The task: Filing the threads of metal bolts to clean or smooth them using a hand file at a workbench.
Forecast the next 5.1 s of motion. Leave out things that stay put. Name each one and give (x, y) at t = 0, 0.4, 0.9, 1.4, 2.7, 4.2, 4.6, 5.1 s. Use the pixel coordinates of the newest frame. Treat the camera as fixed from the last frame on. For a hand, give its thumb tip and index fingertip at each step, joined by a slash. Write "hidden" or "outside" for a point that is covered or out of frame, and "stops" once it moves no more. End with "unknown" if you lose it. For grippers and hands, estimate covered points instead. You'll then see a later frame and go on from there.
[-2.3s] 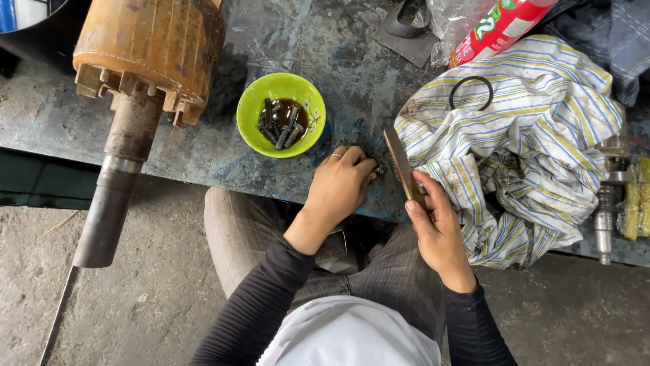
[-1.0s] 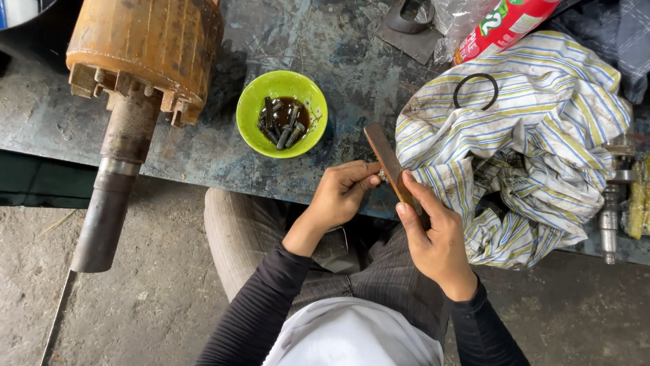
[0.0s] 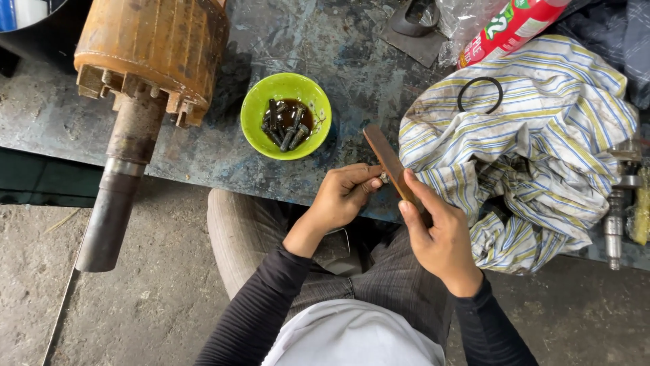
flat brown hand file: (389, 166) (387, 163) (387, 168) (395, 169) (380, 163) (386, 146) (379, 143) (375, 164)
dark metal bolt: (380, 177) (377, 175) (375, 174) (377, 176) (374, 175) (364, 163) (362, 163) (357, 167)
left hand: (376, 174)/(386, 167) (375, 176)/(385, 170) (374, 170)/(384, 164) (376, 175)/(385, 170) (378, 176)/(384, 168) (366, 164)/(370, 160) stops
right hand: (402, 204)/(403, 176) (399, 203)/(401, 174) (397, 207)/(400, 177) (403, 210)/(408, 180) (391, 206)/(395, 176) (391, 185)/(396, 156) (385, 182)/(388, 153) (382, 197)/(386, 169)

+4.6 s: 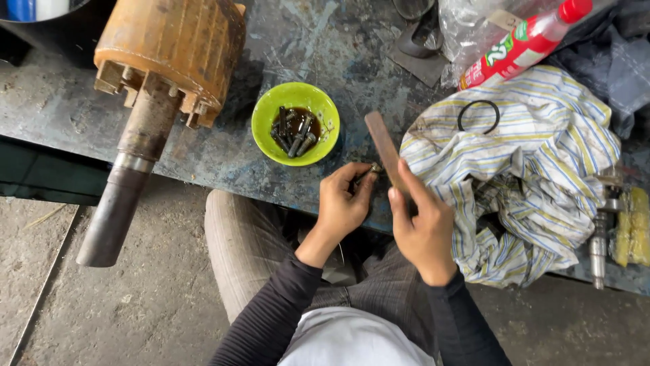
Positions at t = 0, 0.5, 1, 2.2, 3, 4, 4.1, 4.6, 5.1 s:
flat brown hand file: (388, 154) (382, 173) (383, 167) (385, 173) (377, 175) (373, 162) (374, 169) (371, 159) (403, 190)
left hand: (373, 173)/(375, 169) (370, 172)/(373, 170) (370, 174)/(374, 171) (372, 172)/(377, 169) (361, 174)/(361, 167) (361, 168)/(359, 163) (361, 168)/(360, 162) (361, 169)/(361, 163) (367, 177)/(366, 165)
right hand: (392, 192)/(396, 164) (387, 206)/(393, 179) (386, 203)/(391, 176) (390, 205)/(394, 178) (380, 209)/(384, 180) (373, 196)/(378, 173) (373, 205)/(379, 180) (374, 195)/(378, 165) (400, 226)/(407, 197)

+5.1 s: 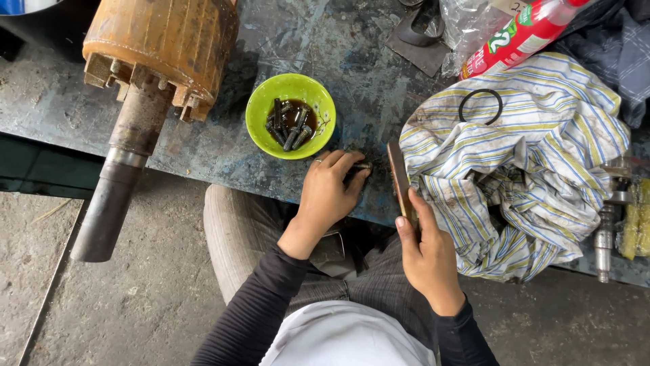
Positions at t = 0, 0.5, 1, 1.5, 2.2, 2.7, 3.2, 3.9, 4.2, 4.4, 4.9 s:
flat brown hand file: (401, 183) (367, 158) (377, 185) (373, 174) (377, 171) (384, 180) (373, 154) (383, 166) (397, 200) (401, 204) (397, 189)
dark metal bolt: (362, 167) (358, 173) (358, 170) (360, 167) (362, 168) (363, 165) (363, 165) (365, 164) (380, 153) (481, 125) (484, 118)
left hand: (364, 170)/(363, 158) (352, 178)/(357, 176) (354, 171)/(356, 173) (358, 169)/(358, 168) (361, 170)/(362, 175) (362, 169)/(361, 174) (362, 170)/(363, 174) (364, 168)/(364, 175) (382, 159)/(383, 160) (474, 127)/(475, 128) (302, 114)/(307, 104)
right hand: (398, 220)/(405, 190) (369, 191)/(371, 164) (377, 221)/(384, 191) (372, 209)/(377, 179) (380, 204)/(382, 174) (390, 212)/(391, 184) (381, 185)/(378, 155) (391, 201)/(388, 170) (404, 233)/(408, 200) (406, 231)/(409, 203) (406, 224)/(407, 191)

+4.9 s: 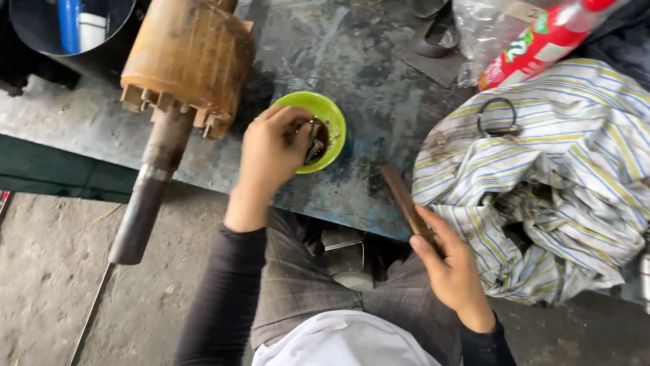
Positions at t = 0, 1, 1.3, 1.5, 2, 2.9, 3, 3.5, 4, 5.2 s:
flat brown hand file: (407, 203) (415, 166) stops
left hand: (310, 131)/(315, 121) (298, 153)/(296, 152) (298, 153)/(298, 152) (296, 152)/(297, 152) (297, 148)/(297, 149) (297, 147)/(300, 151) (297, 148)/(300, 152) (303, 153)/(299, 153) (291, 148)/(290, 150) (308, 120)/(311, 110)
right hand: (416, 240)/(418, 206) (420, 204)/(425, 174) (419, 203)/(425, 174) (418, 203)/(423, 174) stops

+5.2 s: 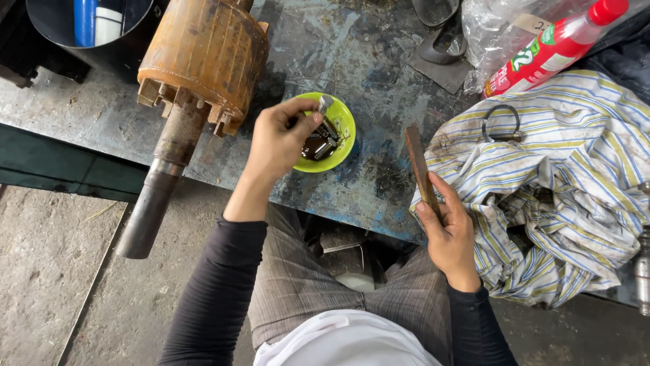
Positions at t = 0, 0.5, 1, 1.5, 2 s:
flat brown hand file: (420, 170) (419, 172) (420, 170) (469, 144) (399, 186)
dark metal bolt: (319, 108) (327, 125) (318, 125) (387, 171) (384, 180)
left hand: (321, 120)/(324, 111) (320, 137)/(320, 128) (318, 141)/(315, 132) (380, 177)/(380, 168) (380, 181)/(377, 187)
right hand: (421, 204)/(429, 175) (419, 206)/(428, 177) (421, 206)/(428, 178) (459, 178)/(473, 151) (402, 219)/(406, 189)

